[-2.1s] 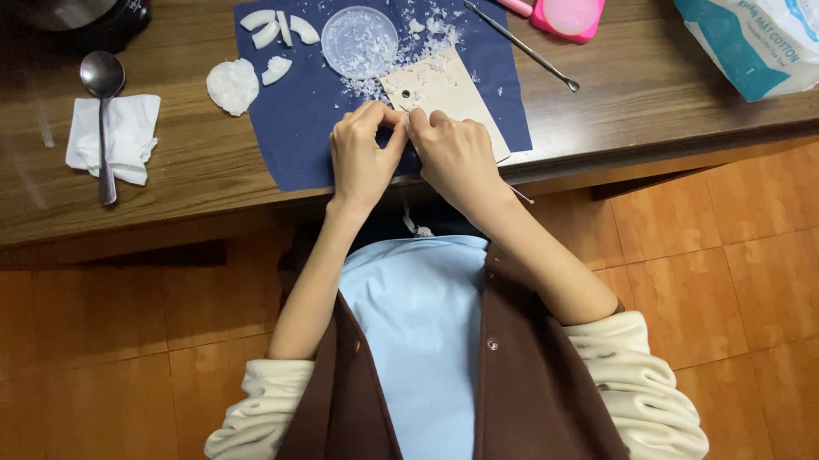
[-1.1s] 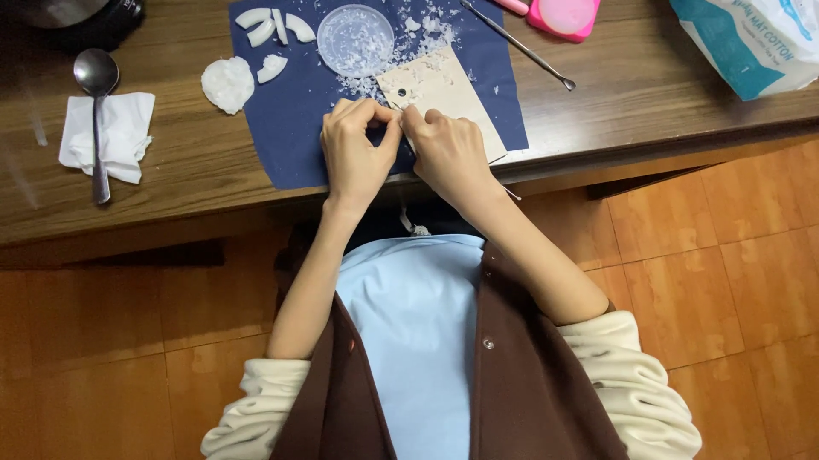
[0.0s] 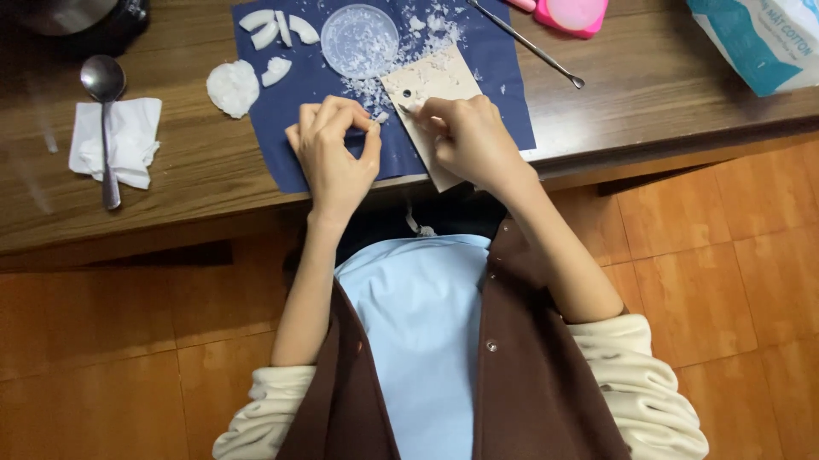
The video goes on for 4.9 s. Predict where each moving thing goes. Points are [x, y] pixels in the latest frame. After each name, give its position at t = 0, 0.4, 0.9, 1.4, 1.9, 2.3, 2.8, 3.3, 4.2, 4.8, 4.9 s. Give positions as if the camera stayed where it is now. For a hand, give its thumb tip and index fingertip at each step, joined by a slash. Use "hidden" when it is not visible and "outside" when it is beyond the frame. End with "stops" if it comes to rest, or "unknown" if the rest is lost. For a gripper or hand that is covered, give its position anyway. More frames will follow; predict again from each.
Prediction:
thin metal carving tool: [458, 141] [457, 137] [478, 133] [490, 158] [485, 162] [490, 149] [464, 127] [476, 126] [498, 125] [491, 148] [490, 146]
small white wax piece: [381, 118] [391, 121] [400, 128] stops
left hand: [374, 127]/[370, 138] [383, 129]/[380, 139] [392, 127]/[398, 121] [394, 137]/[395, 137] [407, 134]/[407, 131] [406, 134]/[404, 132] [406, 130]/[399, 138] [396, 134]/[394, 140] [403, 132]/[401, 136] stops
right hand: [442, 131]/[426, 128] [442, 118]/[423, 110] [466, 135]/[455, 118] [466, 161]/[450, 136] [466, 166]/[456, 157] [470, 149]/[462, 150] [458, 126]/[454, 139] [419, 99]/[416, 108] [473, 136]/[469, 128] [467, 143]/[455, 143] [470, 143]/[453, 140]

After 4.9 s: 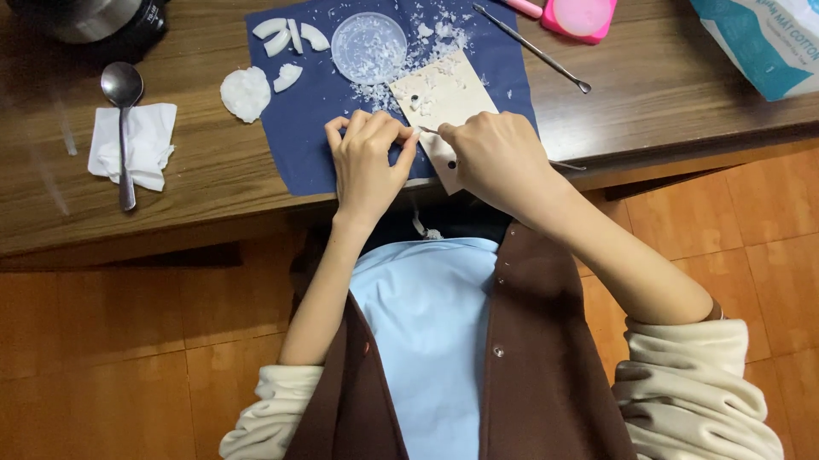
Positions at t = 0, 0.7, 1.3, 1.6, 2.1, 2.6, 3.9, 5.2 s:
thin metal carving tool: [499, 148] [493, 156] [512, 146] [497, 152] [486, 164] [484, 166] [499, 153] [483, 175]
right hand: [480, 145]/[463, 142] [465, 158]/[457, 145] [486, 152]/[474, 145] [474, 154]/[448, 135] [457, 159]/[455, 154] [460, 159]/[453, 154] [473, 158]/[447, 133] [452, 154]/[443, 133]

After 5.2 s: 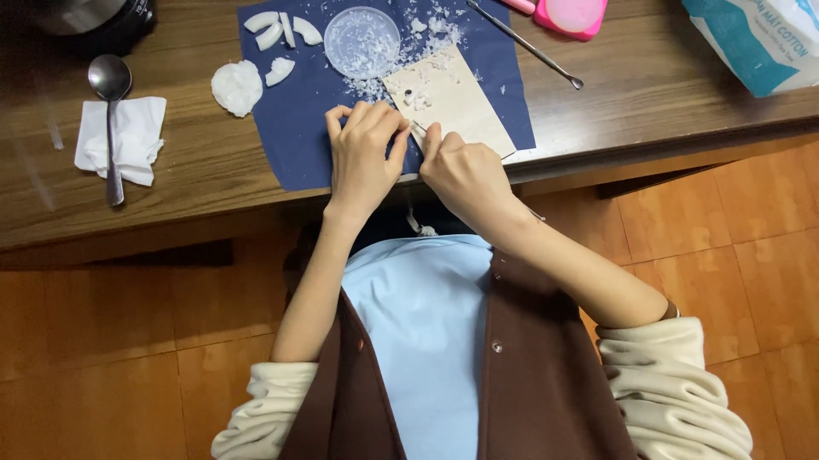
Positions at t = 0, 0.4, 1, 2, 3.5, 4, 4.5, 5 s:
thin metal carving tool: [477, 170] [477, 170] [476, 171] [478, 164] [493, 140] [498, 139] stops
left hand: [406, 127]/[407, 136] [406, 126]/[406, 135] [406, 127]/[405, 134] [405, 128]/[402, 125] [405, 129]/[401, 130] [410, 129]/[402, 128] [408, 124]/[401, 129] [409, 124]/[408, 117]
right hand: [446, 149]/[438, 129] [444, 147]/[436, 127] [446, 146]/[436, 126] [453, 148]/[438, 126] [469, 153]/[445, 116] [470, 136]/[441, 98] [482, 130]/[447, 80] [473, 134]/[446, 112]

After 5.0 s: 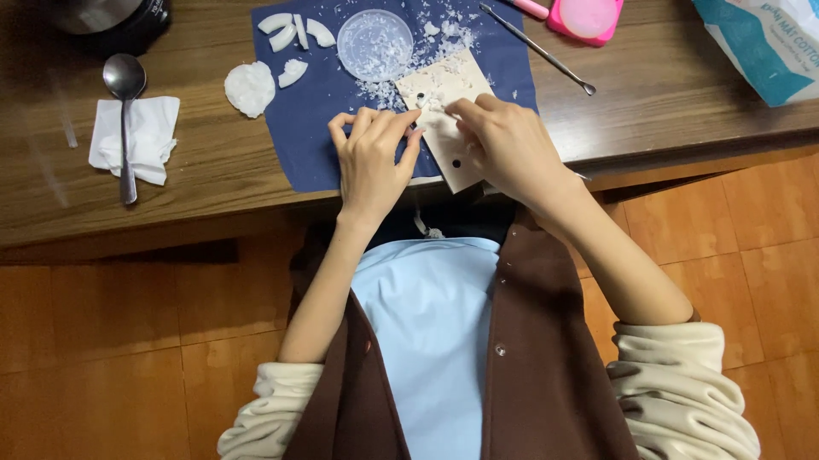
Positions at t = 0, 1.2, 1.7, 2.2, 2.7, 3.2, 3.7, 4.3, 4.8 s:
thin metal carving tool: [509, 144] [496, 163] [486, 171] [485, 171] [483, 172] [482, 168] [502, 143] stops
left hand: [419, 128]/[419, 121] [418, 130]/[416, 135] [415, 129]/[415, 136] [414, 129]/[413, 138] [413, 130]/[412, 138] [415, 134]/[414, 140] [414, 131]/[416, 131] [417, 130]/[416, 121] [416, 131]/[429, 109]
right hand: [483, 139]/[457, 117] [458, 163]/[453, 147] [449, 148]/[453, 151] [441, 144]/[451, 156] [446, 144]/[451, 157] [444, 140]/[449, 154] [474, 136]/[453, 110] [472, 123]/[461, 113] [464, 123]/[450, 108]

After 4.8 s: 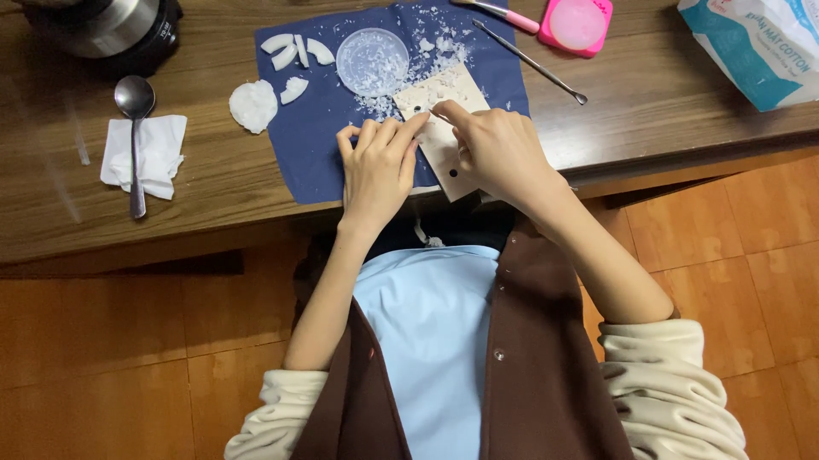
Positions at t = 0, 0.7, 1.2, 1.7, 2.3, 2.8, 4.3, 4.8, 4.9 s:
thin metal carving tool: [502, 151] [499, 163] [488, 176] [486, 179] [481, 183] [486, 176] [485, 165] [487, 172] [487, 173]
left hand: [413, 142]/[425, 120] [417, 145]/[416, 147] [417, 143]/[417, 147] [417, 142]/[417, 146] [417, 142]/[416, 147] [418, 147]/[418, 151] [416, 141]/[412, 136] [416, 142]/[402, 134] [416, 142]/[403, 134]
right hand: [459, 133]/[446, 119] [460, 151]/[455, 143] [449, 169]/[449, 156] [459, 177]/[452, 160] [452, 167]/[446, 147] [451, 157]/[451, 147] [458, 161]/[454, 152] [445, 165]/[448, 156] [444, 164]/[448, 156]

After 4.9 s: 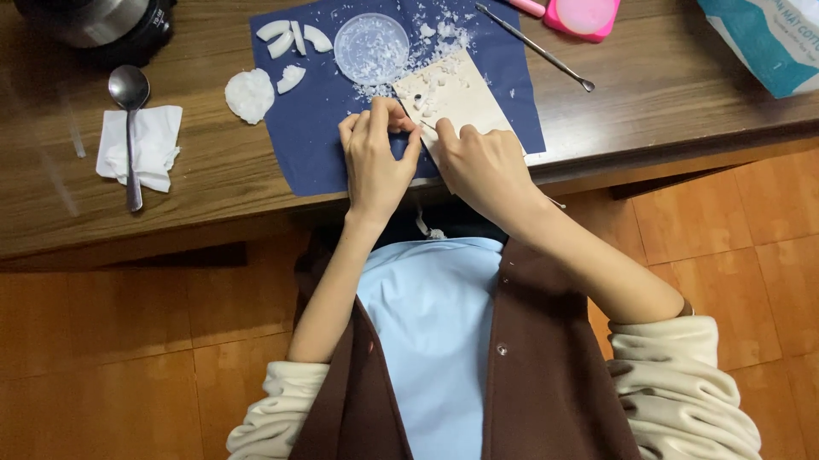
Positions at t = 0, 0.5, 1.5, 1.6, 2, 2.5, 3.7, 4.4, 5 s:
thin metal carving tool: [490, 164] [487, 167] [482, 169] [491, 160] [497, 154] [504, 146] [489, 155] [498, 147] [491, 152]
left hand: [416, 132]/[403, 124] [413, 128]/[399, 127] [399, 118]/[385, 122] [390, 116]/[389, 115] [421, 103]/[412, 97] [416, 117]/[409, 118] [416, 124]/[416, 126] stops
right hand: [446, 155]/[449, 147] [456, 163]/[456, 158] [452, 152]/[451, 152] [466, 147]/[452, 124] [477, 132]/[447, 70] [477, 151]/[468, 141] [450, 148]/[445, 138] [464, 150]/[454, 137] [453, 157]/[446, 138]

